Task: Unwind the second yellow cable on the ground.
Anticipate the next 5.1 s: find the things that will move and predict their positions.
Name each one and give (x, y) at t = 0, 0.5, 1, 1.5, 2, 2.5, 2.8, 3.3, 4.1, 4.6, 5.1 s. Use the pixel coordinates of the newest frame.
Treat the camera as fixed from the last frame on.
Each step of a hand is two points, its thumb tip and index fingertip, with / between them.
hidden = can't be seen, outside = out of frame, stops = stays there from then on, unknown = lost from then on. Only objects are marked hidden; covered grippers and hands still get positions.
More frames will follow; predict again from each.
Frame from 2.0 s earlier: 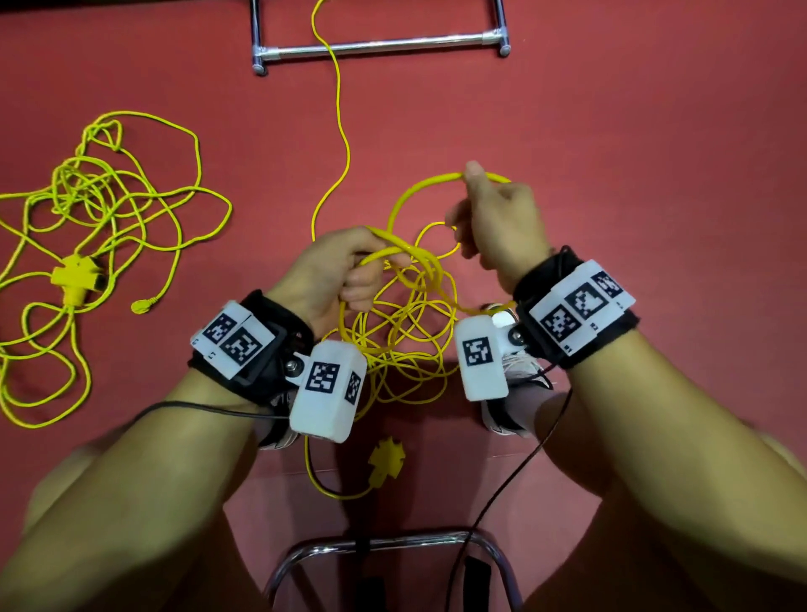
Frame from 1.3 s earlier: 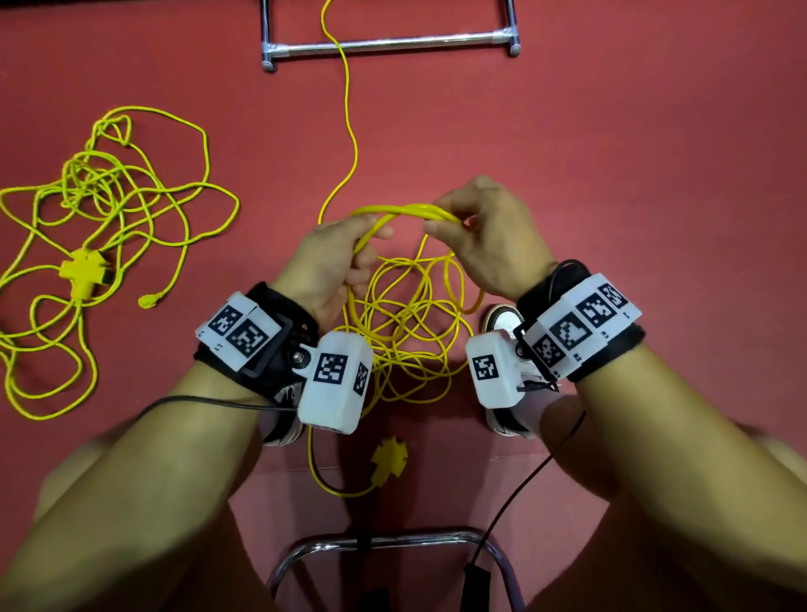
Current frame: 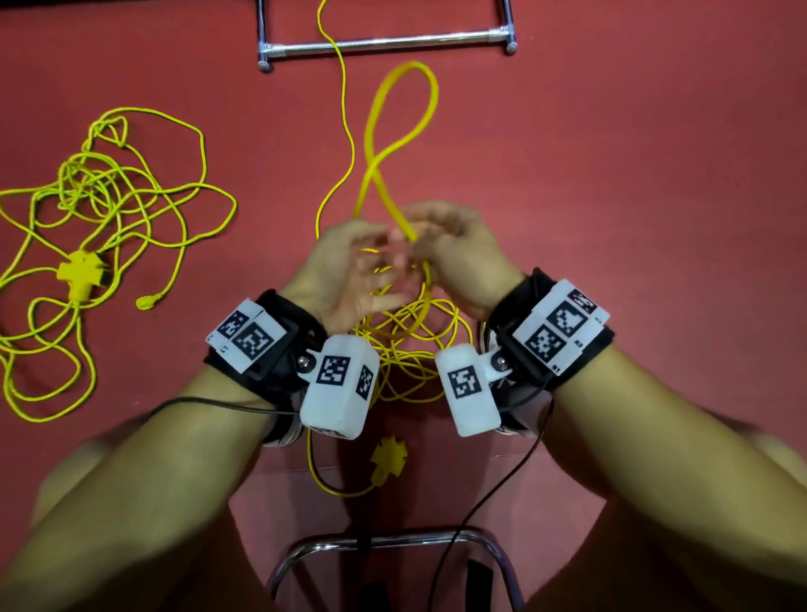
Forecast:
yellow extension cable: (406, 322) (400, 317) (406, 318) (393, 326) (407, 322) (403, 329) (408, 324) (391, 328) (402, 334) (420, 337) (398, 337)
left hand: (389, 229)/(401, 238) (320, 191)/(354, 224) (369, 255)/(386, 239) (372, 224)/(392, 214) (366, 253)/(377, 244) (426, 287)/(437, 280) (383, 262)/(399, 259) (385, 240)/(398, 225) (331, 221)/(352, 230) (411, 289)/(436, 291) (337, 199)/(363, 212)
right hand: (407, 257)/(397, 225) (415, 264)/(413, 260) (393, 256)/(391, 247) (407, 264)/(402, 274) (392, 270)/(390, 259) (419, 206)/(413, 231) (408, 239)/(401, 227) (408, 257)/(398, 283) (382, 311)/(376, 315) (416, 219)/(404, 201) (400, 326)/(378, 316)

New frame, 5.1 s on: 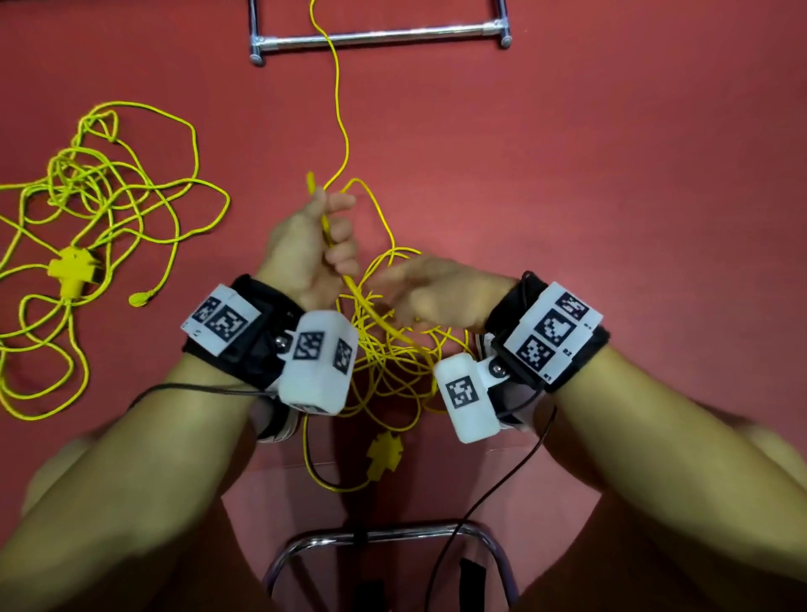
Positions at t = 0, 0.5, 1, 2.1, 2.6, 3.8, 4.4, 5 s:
yellow extension cable: (391, 331) (400, 323) (394, 328) (404, 321) (388, 328) (400, 326) (395, 325) (398, 336)
left hand: (329, 192)/(355, 205) (367, 232)/(395, 245) (402, 244)/(419, 258) (408, 256)/(423, 290) (357, 207)/(366, 203) (402, 291)/(413, 279) (408, 259)/(415, 241) (317, 206)/(341, 213)
right hand: (393, 319)/(371, 310) (403, 213)/(388, 232) (417, 223)/(407, 242) (409, 233)/(404, 226) (401, 258)/(385, 271) (410, 210)/(398, 216) (421, 210)/(410, 232) (379, 310)/(363, 309)

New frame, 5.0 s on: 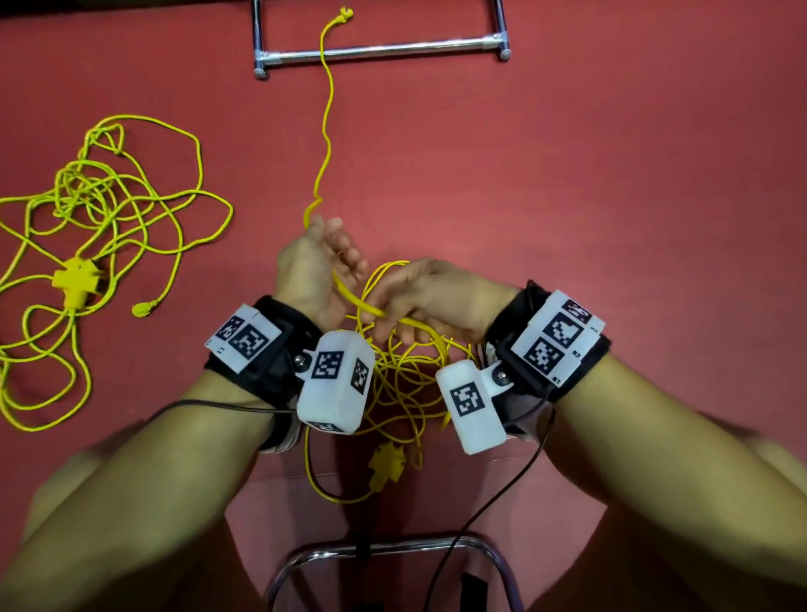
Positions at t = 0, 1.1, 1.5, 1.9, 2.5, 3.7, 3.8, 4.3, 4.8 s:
yellow extension cable: (401, 347) (392, 345) (399, 354) (403, 350) (410, 366) (401, 344) (402, 343) (400, 355) (369, 475)
left hand: (321, 219)/(345, 226) (371, 232)/(383, 245) (437, 298)/(438, 317) (353, 225)/(381, 246) (446, 323)/(458, 329) (389, 265)/(355, 218) (391, 268)/(370, 232) (308, 183)/(318, 257) (192, 259)/(222, 372)
right hand: (382, 321)/(367, 321) (396, 302)/(384, 314) (412, 233)/(401, 253) (376, 300)/(374, 305) (405, 234)/(395, 241) (420, 245)/(413, 250) (421, 228)/(425, 240) (430, 258)/(433, 262) (448, 255)/(377, 313)

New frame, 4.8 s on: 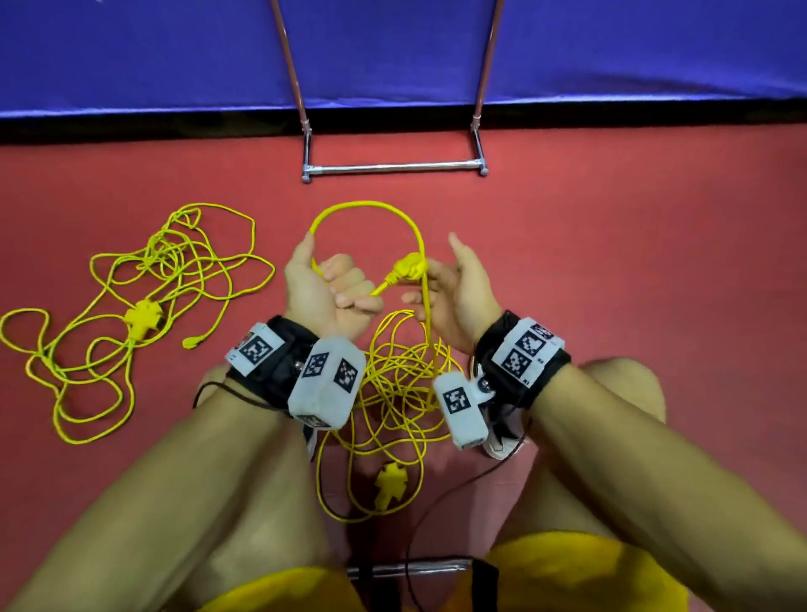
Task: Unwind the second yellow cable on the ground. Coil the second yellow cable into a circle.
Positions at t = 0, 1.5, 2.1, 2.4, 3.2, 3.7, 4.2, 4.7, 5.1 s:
yellow extension cable: (396, 363) (416, 359) (415, 350) (413, 331) (399, 343) (425, 342) (407, 325) (386, 336) (407, 338)
left hand: (313, 232)/(328, 280) (427, 269)/(432, 275) (424, 285)/(412, 294) (410, 242)/(402, 266) (375, 249)/(336, 209) (443, 298)/(423, 309) (370, 221)/(401, 224) (351, 236)/(295, 210) (419, 268)/(406, 282)
right hand: (442, 240)/(404, 270) (409, 299)/(433, 277) (423, 285)/(437, 297) (436, 252)/(433, 279) (418, 327)/(417, 330) (441, 263)/(467, 277) (446, 290)/(449, 344) (422, 357)/(430, 359) (419, 283)/(422, 289)

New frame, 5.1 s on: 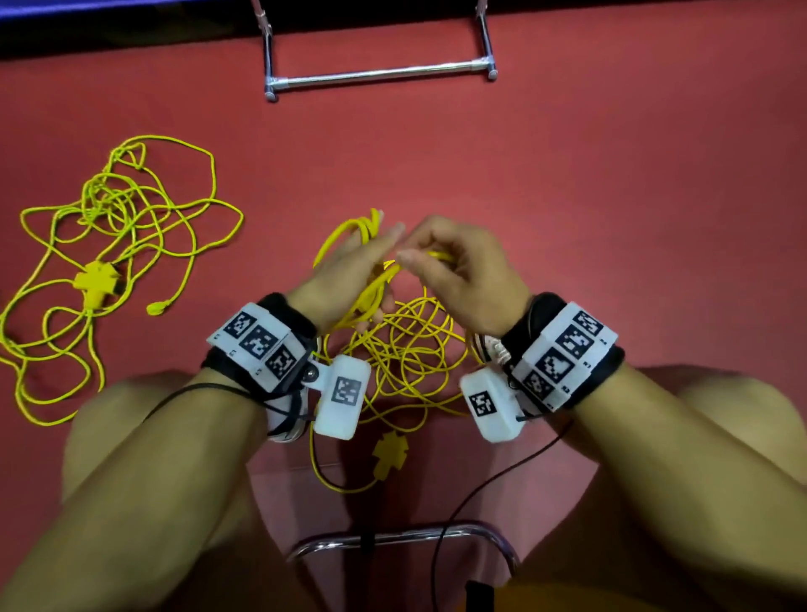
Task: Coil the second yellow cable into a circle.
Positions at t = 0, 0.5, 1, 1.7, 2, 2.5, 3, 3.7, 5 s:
yellow extension cable: (391, 326) (408, 324) (373, 298) (364, 306) (397, 320) (397, 310) (362, 288) (393, 315) (350, 313)
left hand: (403, 227)/(390, 241) (418, 245)/(398, 279) (293, 163)/(323, 200) (370, 215)/(334, 172) (433, 247)/(432, 290) (378, 202)/(394, 254) (227, 146)/(271, 153) (414, 234)/(416, 283) (329, 194)/(279, 127)
right hand: (403, 251)/(408, 260) (433, 218)/(471, 258) (400, 290)/(420, 343) (390, 298)/(392, 298) (419, 235)/(453, 256) (442, 251)/(450, 273) (411, 340)/(411, 327) (422, 288)/(407, 275) (383, 344)/(380, 339)

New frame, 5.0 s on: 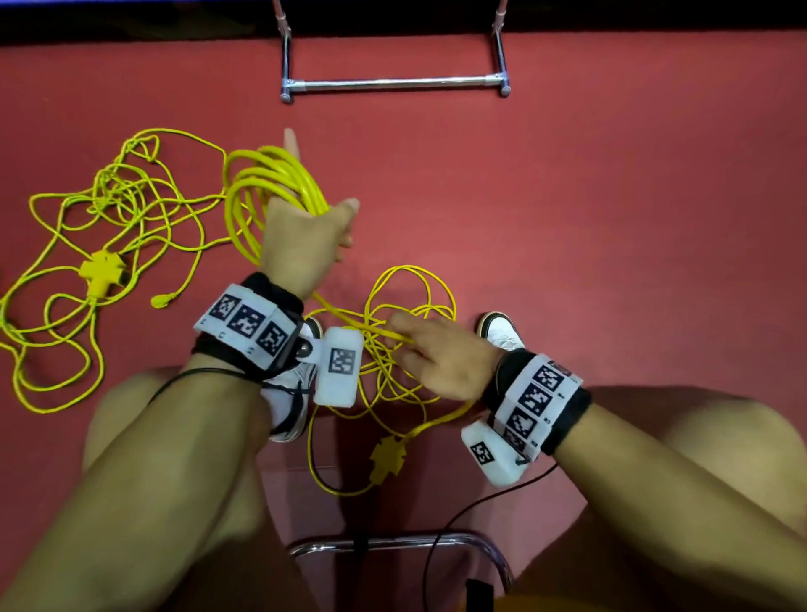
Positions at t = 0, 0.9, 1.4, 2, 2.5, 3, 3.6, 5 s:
yellow extension cable: (366, 318) (413, 320) (400, 302) (368, 299) (379, 301) (424, 315) (454, 240) hidden
left hand: (354, 201)/(309, 134) (423, 268)/(416, 285) (376, 196)/(398, 217) (331, 170)/(282, 143) (398, 244)/(354, 184) (455, 263)/(450, 283) (500, 124)/(478, 135) unknown
right hand: (396, 350)/(392, 345) (444, 235)/(450, 254) (434, 261)/(431, 319) (443, 374)/(445, 360) (429, 285)/(439, 295) (451, 231)/(462, 255) (499, 119)/(486, 166) unknown

